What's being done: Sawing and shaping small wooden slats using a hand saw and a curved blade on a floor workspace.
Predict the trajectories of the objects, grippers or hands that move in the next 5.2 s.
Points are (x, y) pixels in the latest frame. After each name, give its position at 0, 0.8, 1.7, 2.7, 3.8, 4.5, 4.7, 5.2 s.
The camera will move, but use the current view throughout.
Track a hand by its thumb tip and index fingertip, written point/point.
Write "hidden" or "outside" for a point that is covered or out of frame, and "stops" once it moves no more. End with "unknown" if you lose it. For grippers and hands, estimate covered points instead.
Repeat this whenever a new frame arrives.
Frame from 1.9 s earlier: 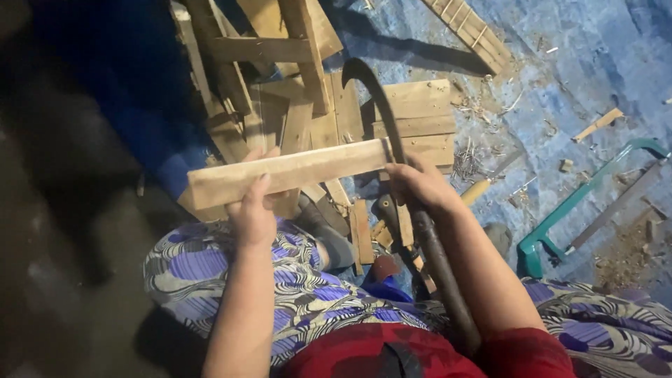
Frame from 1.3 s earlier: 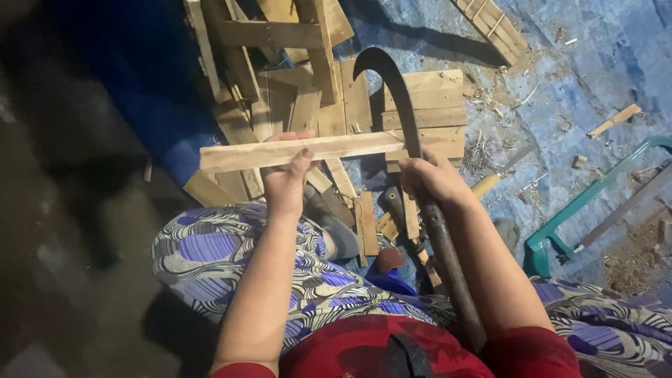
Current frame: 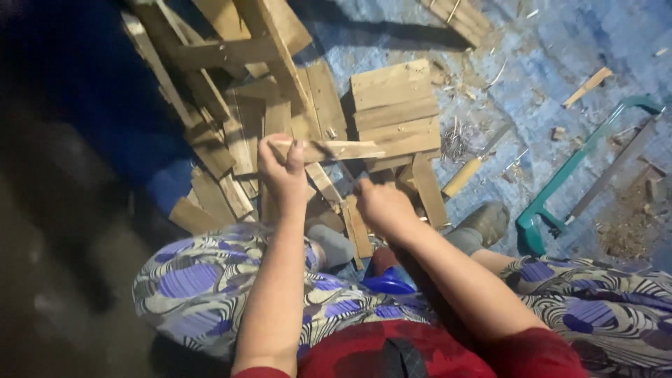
long pale wooden slat: (326, 151) (325, 149) (325, 136) (323, 142) (265, 167) (165, 176) (206, 185) (235, 175)
long-handled curved billhook: (373, 205) (376, 206) (354, 206) (381, 190) (372, 208) (365, 236) (375, 239) (386, 251)
left hand: (296, 134)/(283, 134) (275, 123)/(267, 129) (278, 126)/(264, 129) (272, 125)/(261, 131) (204, 160)/(194, 154) (108, 220)/(109, 183) (113, 209)/(115, 179) (153, 164)/(160, 158)
right hand: (362, 194)/(365, 190) (361, 192)/(364, 185) (356, 189)/(358, 193) (372, 184)/(372, 185) (352, 193)/(355, 197) (337, 217)/(341, 214) (352, 224)/(358, 213) (447, 177)/(457, 188)

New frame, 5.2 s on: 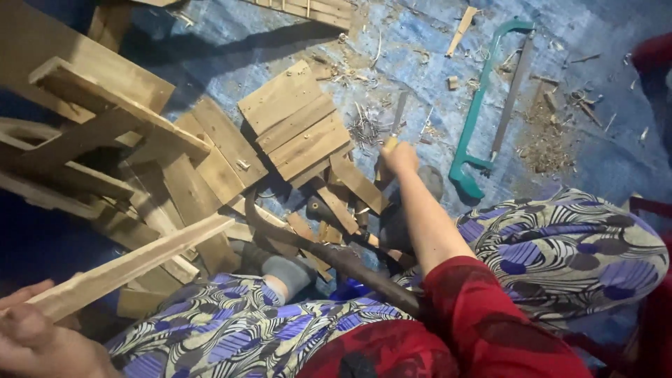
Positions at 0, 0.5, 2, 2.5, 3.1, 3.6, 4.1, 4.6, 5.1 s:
long pale wooden slat: (128, 268) (135, 257) (126, 258) (131, 255) (136, 248) (142, 253) (139, 245) (140, 247) (135, 252)
small knife with yellow wooden handle: (394, 139) (452, 103) stops
clear plastic bag of nails: (369, 124) (369, 124) (369, 124) (366, 118) (368, 120) (378, 109) (406, 83) stops
left hand: (6, 316)/(34, 291) (33, 280)/(32, 276) (62, 266)/(43, 264) (69, 265)/(48, 264) (83, 260)/(58, 259) (91, 259)/(67, 257) (89, 248)/(62, 250) (91, 250)/(61, 253) (78, 255)/(54, 260)
right hand: (383, 147)/(398, 153) (406, 117)/(409, 107) (397, 110)/(401, 109) (386, 111)/(392, 113) (379, 119)/(389, 120) (402, 110)/(406, 108) (429, 100)/(429, 93) (365, 156)/(370, 153) (390, 106)/(388, 108)

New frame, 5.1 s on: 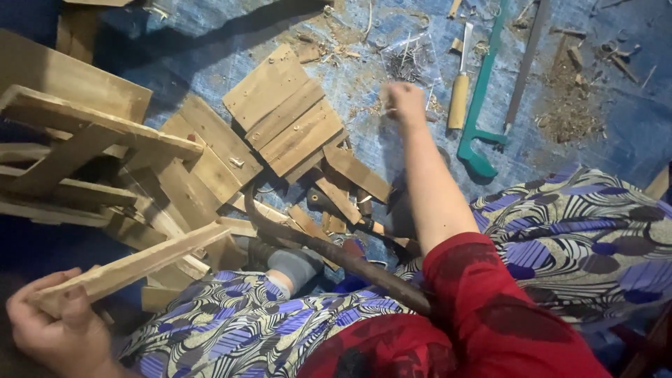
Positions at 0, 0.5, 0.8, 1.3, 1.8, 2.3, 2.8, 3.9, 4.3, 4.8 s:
long pale wooden slat: (131, 267) (131, 258) (133, 257) (147, 257) (101, 289) (88, 298) (109, 292) (261, 183) (260, 188) (248, 192)
long-handled curved billhook: (332, 253) (332, 253) (332, 253) (332, 253) (332, 253) (332, 253) (332, 253) (323, 218) (316, 227) (305, 236)
small slatted wooden stool: (284, 111) (284, 111) (284, 111) (295, 112) (276, 108) (286, 116) (301, 133) (307, 152) stops
flat wooden slat with pointed tip: (357, 173) (347, 168) (403, 165) stops
left hand: (73, 276)/(53, 282) (83, 266)/(60, 266) (89, 267)/(65, 265) (101, 272)/(72, 266) (93, 308)/(61, 285) (93, 302)/(51, 292) (107, 292)/(65, 288) (228, 182)/(220, 192) (243, 209)/(244, 217) (228, 206)/(234, 208)
right hand: (392, 88)/(390, 91) (353, 129)/(352, 133) (363, 126)/(367, 131) (338, 124)/(354, 128) (267, 170)/(253, 137) (287, 167)/(276, 158) (302, 197)/(294, 186) (305, 211)/(311, 205) (299, 221)/(302, 211) (292, 233)/(296, 218)

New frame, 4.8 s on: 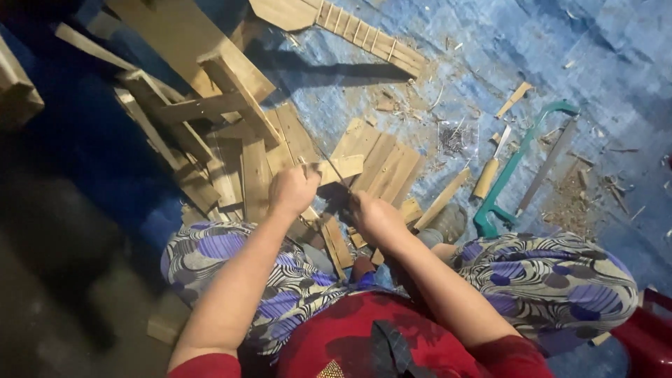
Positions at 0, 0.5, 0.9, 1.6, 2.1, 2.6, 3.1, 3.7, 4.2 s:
long pale wooden slat: (329, 171) (328, 171) (330, 171) (333, 173) (325, 162) (309, 159) stops
long-handled curved billhook: (365, 215) (367, 215) (371, 213) (383, 210) (366, 211) (360, 202) (360, 194) (340, 205) (347, 208)
left hand: (313, 174)/(309, 182) (313, 175)/(304, 185) (315, 178)/(305, 188) (314, 182)/(303, 193) (306, 170)/(297, 182) (291, 171)/(282, 184) stops
right hand: (355, 210)/(357, 204) (354, 207)/(355, 202) (359, 209)/(360, 202) (372, 202)/(375, 200) (355, 203)/(358, 199) (346, 200)/(350, 196) (351, 181)/(352, 184) (334, 189)/(334, 194) (340, 191)/(339, 188)

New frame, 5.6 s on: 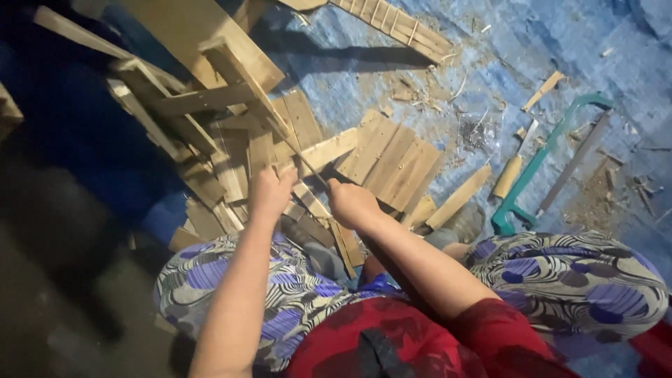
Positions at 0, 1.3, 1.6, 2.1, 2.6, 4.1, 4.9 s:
long-handled curved billhook: (346, 206) (356, 196) (358, 196) (349, 194) (366, 194) (385, 183) (381, 189)
left hand: (288, 177)/(285, 188) (288, 177)/(284, 185) (289, 174)/(281, 184) (286, 170)/(282, 181) (294, 174)/(285, 181) (299, 171)/(288, 181) (303, 172)/(291, 168)
right hand: (337, 199)/(335, 190) (346, 193)/(349, 191) (343, 190)/(345, 190) (337, 187)/(339, 190) (355, 184)/(355, 187) (373, 172)/(375, 173) (367, 175)/(369, 177)

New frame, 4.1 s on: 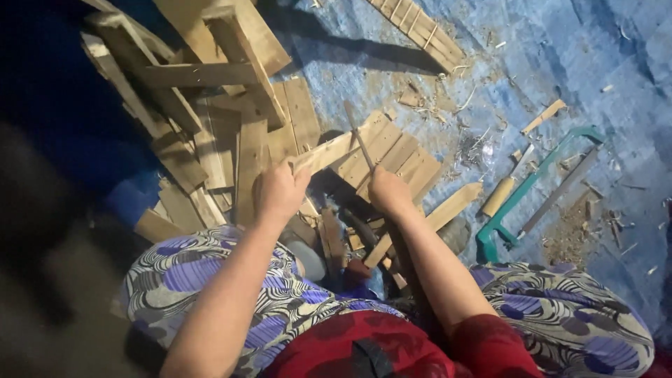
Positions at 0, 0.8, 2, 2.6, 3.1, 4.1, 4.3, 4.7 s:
long-handled curved billhook: (385, 193) (382, 199) (380, 195) (385, 199) (372, 190) (363, 203) (377, 196) (385, 194)
left hand: (306, 170)/(291, 178) (311, 173)/(298, 166) (294, 168)/(282, 177) (291, 167)/(282, 173) (294, 167)/(282, 176) (297, 170)/(285, 172) (293, 170)/(283, 174) (289, 170)/(280, 173)
right hand: (375, 181)/(376, 181) (370, 183)/(370, 185) (369, 190)/(373, 189) (371, 189)/(374, 187) (360, 182)/(361, 179) (356, 191)/(356, 185) (367, 188)/(369, 190) (372, 184)/(376, 186)

